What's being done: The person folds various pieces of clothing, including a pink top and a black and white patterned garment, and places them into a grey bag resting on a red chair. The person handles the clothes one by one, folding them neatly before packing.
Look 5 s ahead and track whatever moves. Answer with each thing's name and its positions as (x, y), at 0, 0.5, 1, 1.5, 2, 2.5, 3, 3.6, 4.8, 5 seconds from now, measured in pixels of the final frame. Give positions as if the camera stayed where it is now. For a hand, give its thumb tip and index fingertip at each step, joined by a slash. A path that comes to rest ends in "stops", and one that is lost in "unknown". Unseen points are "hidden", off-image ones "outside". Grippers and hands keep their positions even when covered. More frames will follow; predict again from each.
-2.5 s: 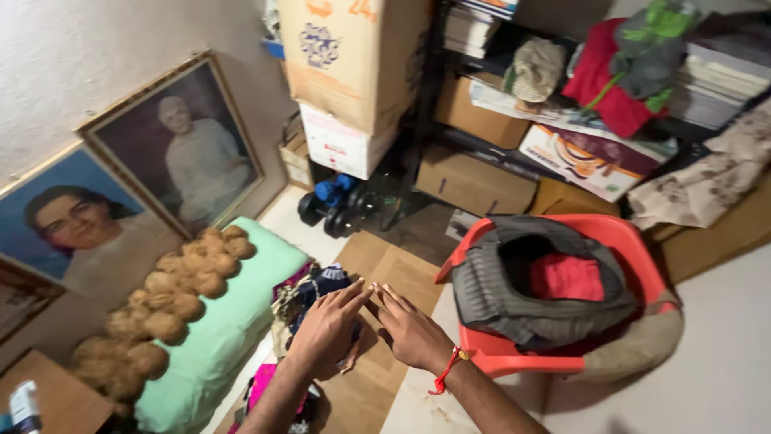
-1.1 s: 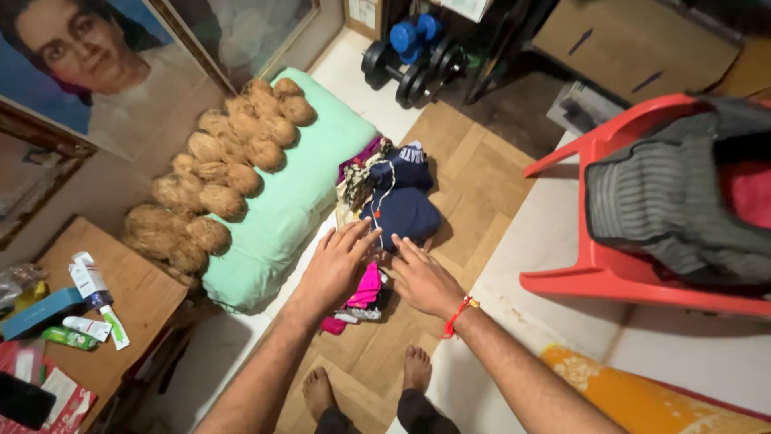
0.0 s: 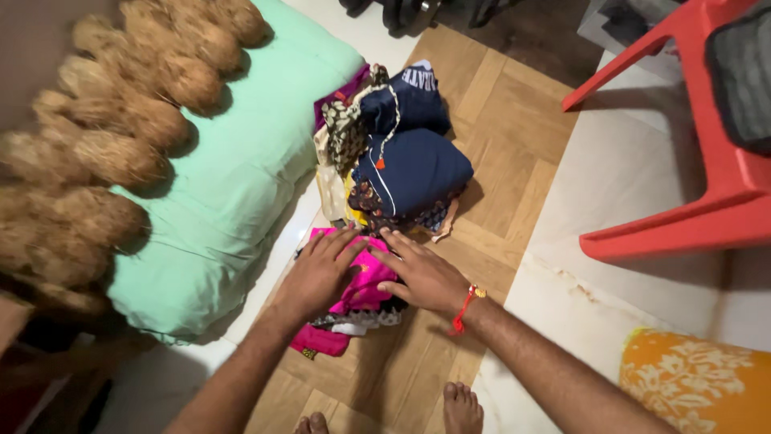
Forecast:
bright pink top with gold embroidery: (361, 275) (361, 275) (357, 274) (361, 271) (354, 270) (359, 270) (356, 262) (375, 263) stops
left hand: (355, 272)/(364, 238) (356, 291)/(367, 266) (357, 314)/(363, 277) (357, 305)/(364, 278) (348, 319)/(354, 264) (336, 292)/(352, 263) (326, 282)/(352, 256) (351, 302)/(375, 289) (361, 267)/(361, 251) (360, 262)/(357, 244)
right hand: (380, 289)/(373, 247) (394, 299)/(376, 272) (394, 309)/(371, 282) (387, 324)/(372, 272) (381, 281)/(365, 262) (386, 281)/(373, 263) (391, 284)/(369, 263) (390, 268)/(382, 217) (393, 278)/(393, 268) (393, 283)/(382, 262)

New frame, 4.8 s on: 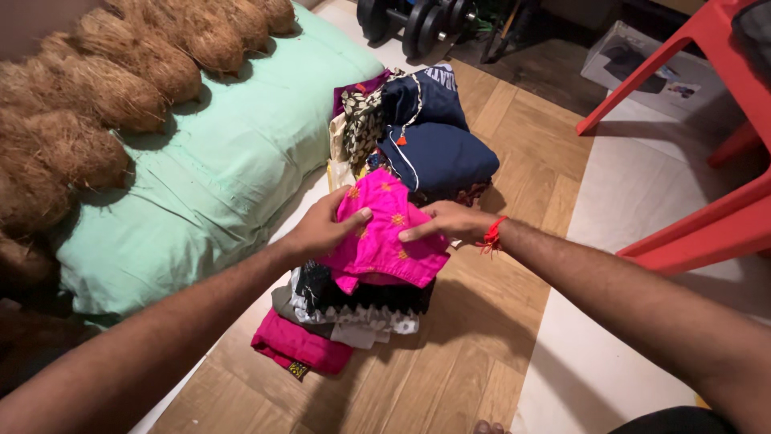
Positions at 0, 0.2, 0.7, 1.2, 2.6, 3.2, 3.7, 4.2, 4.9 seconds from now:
bright pink top with gold embroidery: (383, 235) (389, 228) (388, 227) (381, 213) (384, 227) (394, 211) (415, 228) (430, 220) (432, 226)
black and white patterned garment: (361, 304) (361, 304) (361, 304) (361, 304) (361, 304) (361, 304) (361, 304) (361, 282) (359, 280)
left hand: (371, 212)/(370, 202) (370, 207)/(367, 193) (369, 206)/(362, 190) (353, 190)/(347, 153) (359, 203)/(363, 186) (361, 206)/(354, 191) (332, 207)/(329, 222) (326, 250)/(306, 224) (323, 236)/(314, 227)
right hand: (405, 238)/(403, 238) (407, 233)/(393, 222) (407, 242)/(398, 241) (408, 210)/(395, 204) (415, 183)/(399, 197) (421, 191)/(402, 196) (436, 208)/(423, 192) (447, 200)/(433, 183) (446, 204)/(433, 191)

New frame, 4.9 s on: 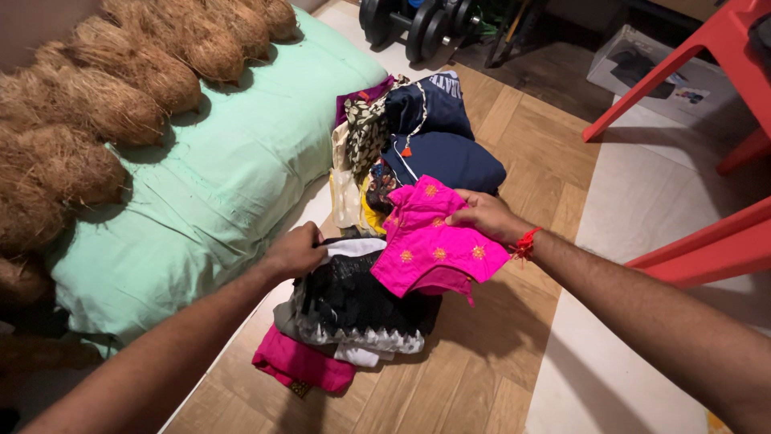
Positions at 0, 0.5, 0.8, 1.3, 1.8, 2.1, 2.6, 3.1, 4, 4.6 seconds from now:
bright pink top with gold embroidery: (435, 241) (431, 242) (431, 245) (433, 246) (423, 255) (426, 258) (424, 260) (413, 262) (393, 275) (391, 282)
dark pink folded garment: (302, 363) (302, 363) (302, 363) (302, 363) (302, 363) (302, 363) (302, 363) (304, 359) (298, 328) (270, 255)
black and white patterned garment: (361, 299) (364, 302) (367, 305) (365, 297) (362, 294) (370, 289) (371, 324) stops
left hand: (324, 251)/(315, 242) (332, 282)/(311, 261) (342, 275)/(327, 237) (327, 254)/(307, 221) (317, 295)/(312, 297) (337, 276)/(350, 269) (293, 334)/(301, 321) (290, 329)/(298, 303) (301, 310)/(297, 296) (259, 247)/(257, 229)
right hand: (449, 220)/(435, 205) (446, 221)/(432, 206) (445, 223)/(430, 207) (446, 225)/(431, 208) (435, 231)/(419, 216) (436, 235)/(419, 219) (434, 238)/(418, 223) (422, 239)/(406, 223) (409, 257)/(394, 233) (410, 263)/(396, 241)

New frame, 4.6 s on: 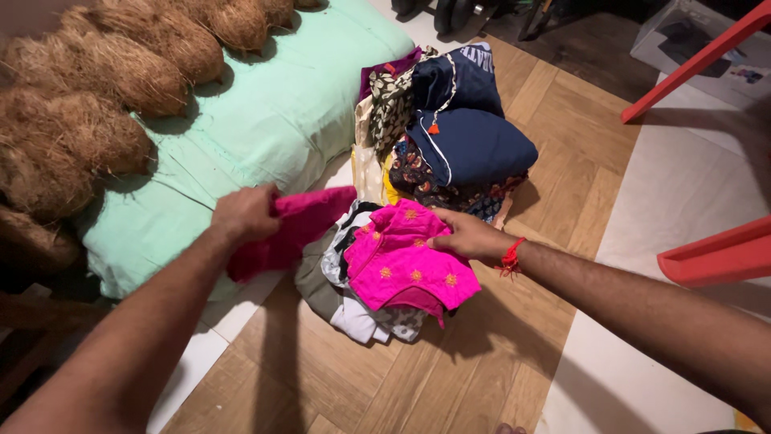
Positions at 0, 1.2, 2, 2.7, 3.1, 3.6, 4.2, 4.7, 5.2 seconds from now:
bright pink top with gold embroidery: (407, 262) (476, 291) (462, 296) (409, 229) (419, 241) (399, 215) (407, 182) (415, 189) (448, 114)
dark pink folded garment: (287, 229) (358, 249) (359, 234) (345, 285) (351, 290) (354, 282) (391, 262) (399, 265) (442, 189)
left hand: (276, 219)/(273, 201) (340, 237)/(343, 228) (360, 217)/(361, 215) (369, 173)/(394, 205) (402, 235)/(406, 230) (376, 210)/(383, 198) (381, 183)/(386, 174) (393, 189)/(391, 166) (416, 113)/(412, 97)
right hand: (428, 243)/(415, 220) (470, 259)/(434, 248) (467, 254)/(436, 252) (432, 202)/(416, 180) (435, 211)/(420, 195) (448, 188)/(472, 185) (447, 167)/(425, 173) (445, 189)/(429, 184) (494, 96)/(469, 102)

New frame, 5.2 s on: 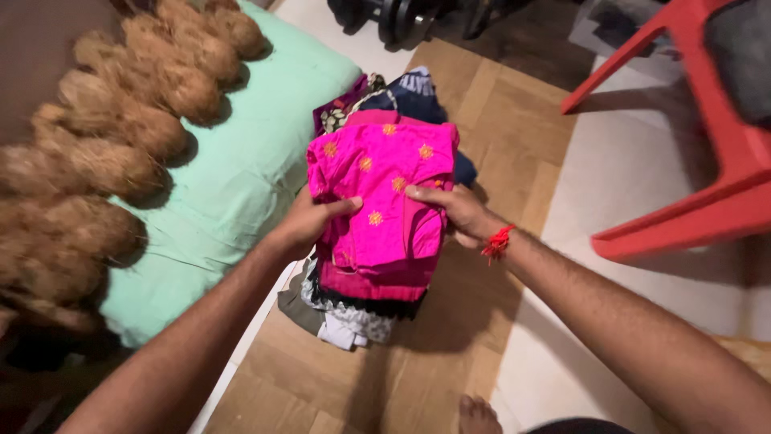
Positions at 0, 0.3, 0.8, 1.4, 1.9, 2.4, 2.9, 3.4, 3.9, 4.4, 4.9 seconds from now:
bright pink top with gold embroidery: (382, 199) (425, 133) hidden hidden hidden hidden hidden hidden hidden hidden hidden
dark pink folded garment: (373, 285) (416, 283) hidden hidden hidden hidden hidden hidden hidden hidden hidden
left hand: (357, 204)/(355, 182) (385, 142)/(381, 112) unknown
right hand: (411, 189)/(398, 186) (484, 116)/(458, 122) unknown

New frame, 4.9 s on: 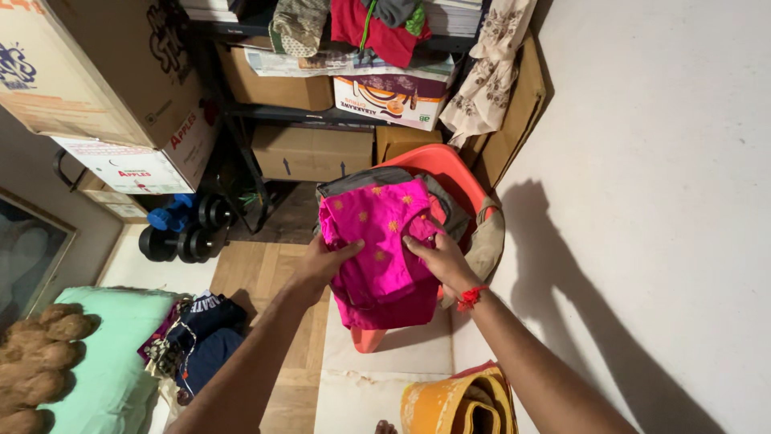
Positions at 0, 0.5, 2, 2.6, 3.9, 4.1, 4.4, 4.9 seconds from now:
bright pink top with gold embroidery: (377, 241) (365, 255) (309, 223) (327, 199) (331, 188) (329, 184) (330, 185) (334, 198)
dark pink folded garment: (388, 310) (378, 319) (352, 182) (370, 154) (359, 139) (365, 139) (359, 138) (371, 153)
left hand: (361, 244)/(354, 230) (338, 255)/(340, 255) (281, 203)/(291, 204) (298, 179)/(299, 183) (315, 147)/(319, 150) (313, 153)/(312, 160) (309, 159)/(316, 164) (319, 174)/(320, 177)
right hand: (407, 238)/(409, 232) (442, 215)/(408, 227) (357, 219)/(351, 219) (370, 194)/(359, 197) (373, 195)/(356, 191) (372, 192)/(353, 190) (378, 192)/(357, 186) (376, 203)/(357, 201)

